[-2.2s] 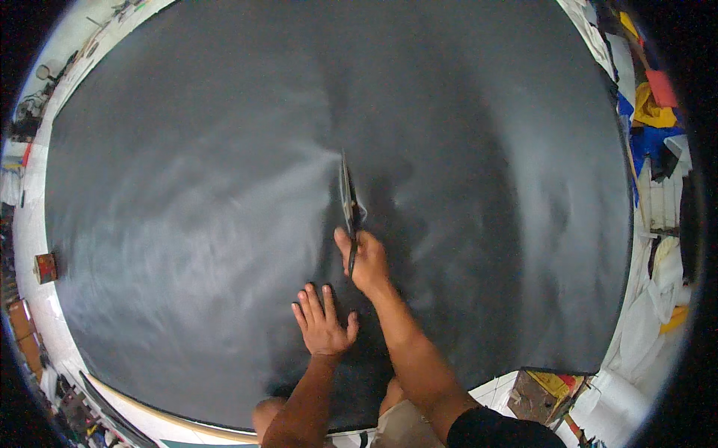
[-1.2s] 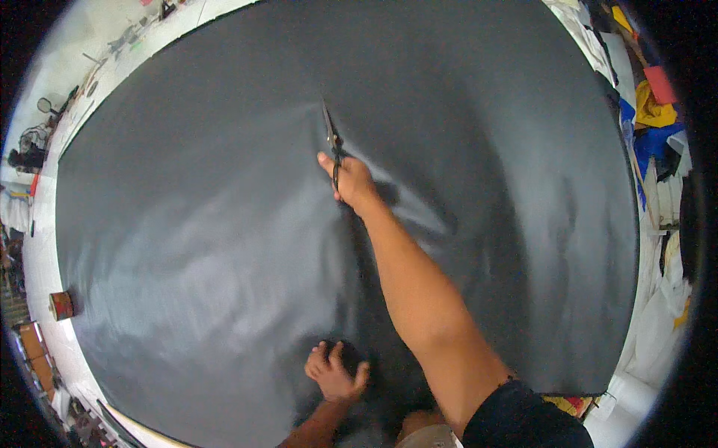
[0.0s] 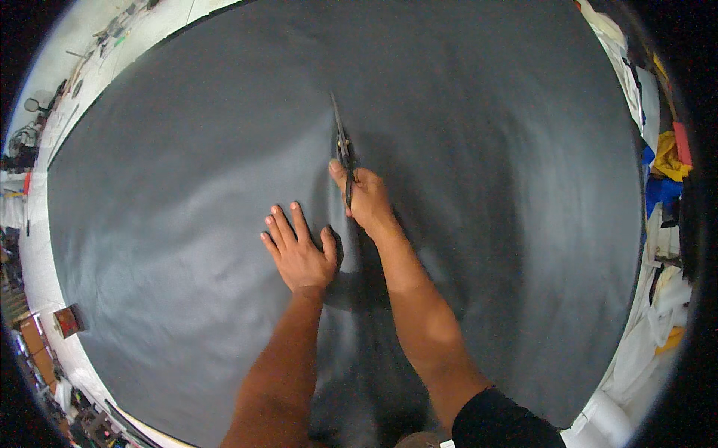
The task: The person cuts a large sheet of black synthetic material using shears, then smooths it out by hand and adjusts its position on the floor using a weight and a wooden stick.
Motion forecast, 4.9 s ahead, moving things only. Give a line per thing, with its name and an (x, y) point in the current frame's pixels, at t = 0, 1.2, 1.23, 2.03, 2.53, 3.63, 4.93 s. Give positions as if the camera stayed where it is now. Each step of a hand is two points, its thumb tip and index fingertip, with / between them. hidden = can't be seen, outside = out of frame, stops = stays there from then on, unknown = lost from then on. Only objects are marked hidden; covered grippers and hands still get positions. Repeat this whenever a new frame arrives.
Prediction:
large black-handled shears: (343, 148) outside outside (458, 368) (466, 381) outside hidden
right hand: (332, 164)/(349, 191) (307, 14)/(324, 33) (306, 14)/(324, 33) (441, 381)/(462, 372) (428, 366)/(454, 359) (431, 442)/(433, 441) unknown

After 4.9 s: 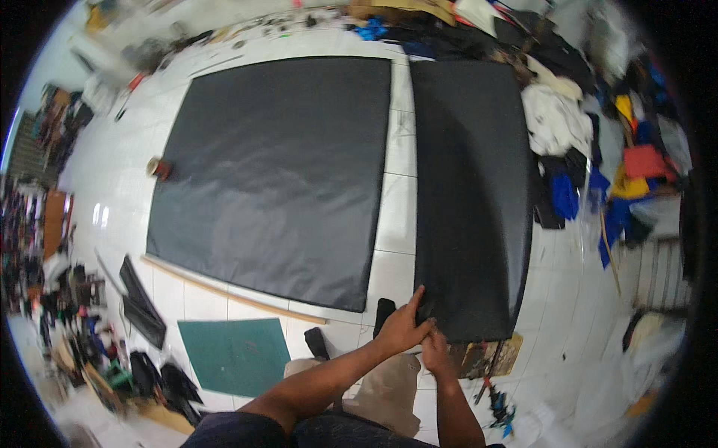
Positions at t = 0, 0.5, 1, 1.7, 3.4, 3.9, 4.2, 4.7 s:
black synthetic sheet on a roll: (469, 196) (447, 151) (382, 128) (215, 200) (113, 121) (136, 143) (179, 158) (185, 167)
left hand: (430, 319)/(423, 287) (355, 341)/(355, 315) (209, 432)/(212, 436) (159, 388)/(164, 392) (122, 104)/(123, 104) (123, 118)/(128, 117) (145, 127)/(150, 124) (181, 127)/(184, 122)
right hand: (429, 326)/(420, 321) (435, 260)/(445, 257) (395, 240)/(411, 233) (229, 189)/(233, 190) (98, 170)/(98, 173) (96, 198)/(97, 199) (123, 225)/(125, 226) (156, 235)/(158, 239)

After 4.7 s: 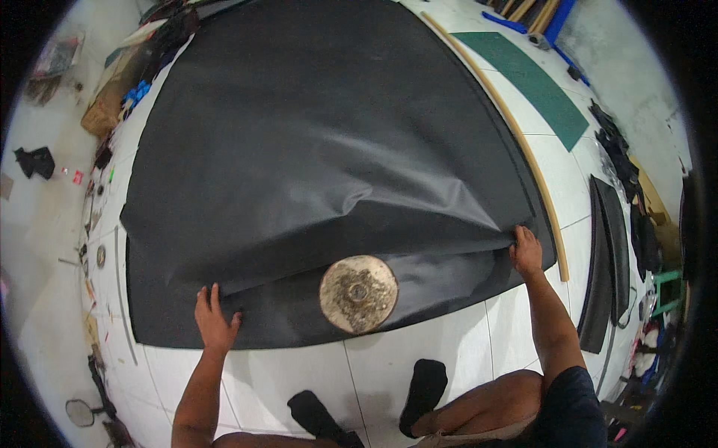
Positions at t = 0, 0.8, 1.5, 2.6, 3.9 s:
black synthetic sheet on a roll: (331, 151) (290, 134) (256, 156) (304, 172) (351, 183)
red concrete-filled can weight: (358, 293) (358, 293) (358, 293) (354, 291) (370, 369)
left hand: (234, 314)/(216, 284) (184, 309)/(176, 309) (166, 309)/(154, 306) (218, 300)/(241, 306) (238, 309)/(245, 316)
right hand: (517, 243)/(520, 225) (534, 228)/(539, 224) (554, 219)/(555, 211) (380, 317)/(388, 280) (381, 361)/(377, 341)

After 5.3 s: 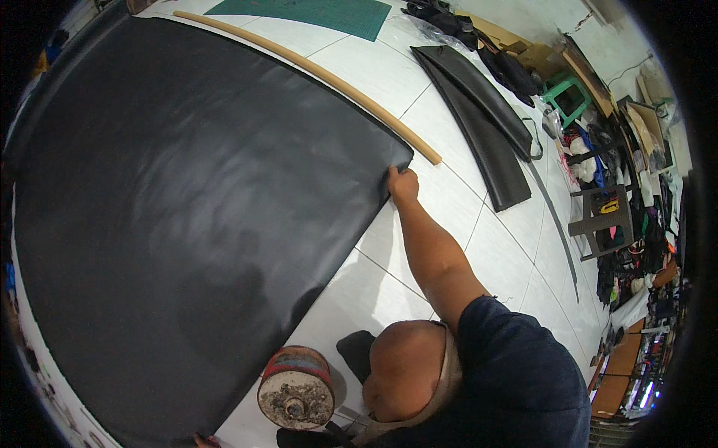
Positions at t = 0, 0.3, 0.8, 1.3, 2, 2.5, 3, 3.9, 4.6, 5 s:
black synthetic sheet on a roll: (191, 207) (194, 208) (191, 209) (191, 209) (169, 212) (163, 258) (158, 263) (179, 215) stops
red concrete-filled can weight: (296, 390) (296, 390) (296, 390) (296, 390) (296, 390) (296, 390) (296, 390) (297, 393) (248, 364) (231, 339)
left hand: (193, 433)/(201, 437) (196, 433)/(202, 433) (195, 434)/(201, 430) (195, 436)/(202, 434) (202, 433)/(206, 432) (189, 435)/(198, 433) (189, 443)/(196, 447) (232, 407)/(212, 399) (228, 411)/(211, 405) (233, 412)/(217, 409)
right hand: (391, 166)/(397, 176) (392, 165)/(401, 178) (383, 169)/(393, 155) (385, 167)/(394, 154) (347, 187)/(354, 169) (304, 285)/(289, 266) (307, 278)/(294, 260) (314, 411)/(297, 395) (251, 384)/(248, 367) (227, 356)/(225, 337)

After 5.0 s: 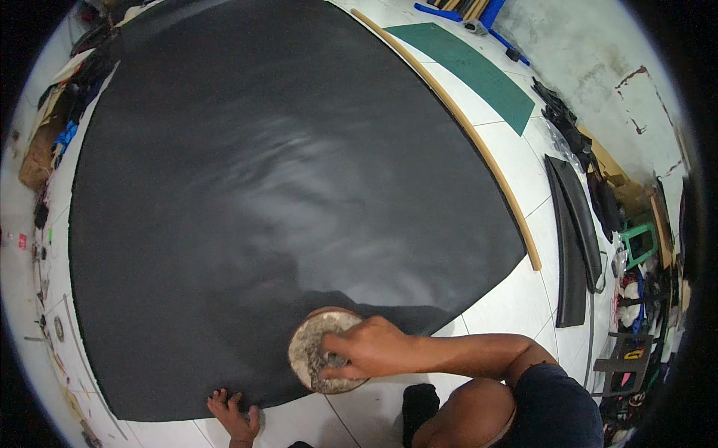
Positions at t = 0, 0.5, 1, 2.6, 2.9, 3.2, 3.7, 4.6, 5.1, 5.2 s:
right hand: (329, 367)/(336, 347) (450, 254)/(463, 234) (455, 252)/(467, 231) (669, 286)/(663, 289) (655, 265)/(648, 274) (653, 223)/(650, 236) (593, 97)/(590, 95) outside outside outside

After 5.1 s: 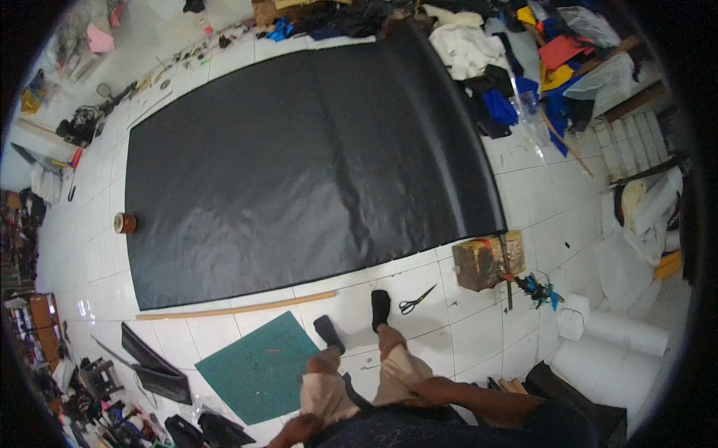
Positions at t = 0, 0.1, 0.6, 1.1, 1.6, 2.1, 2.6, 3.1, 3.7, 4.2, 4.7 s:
long tan stick: (236, 310) (236, 310) (264, 307) (241, 308) (277, 247) (278, 202) (372, 172) (308, 188) (269, 292) (268, 313) (279, 310)
left hand: (322, 424)/(319, 417) (340, 433)/(338, 429) (333, 322)/(326, 312) (321, 325)/(316, 312) (273, 276)/(258, 275) unknown
right hand: (407, 404)/(413, 398) (417, 413)/(420, 408) (340, 292)/(339, 288) (316, 299)/(314, 292) (352, 252)/(352, 242) (356, 224)/(362, 218) (409, 226)/(414, 228) (377, 240)/(380, 232) (345, 287)/(340, 275) (382, 235)/(387, 223) (393, 233)/(400, 221)

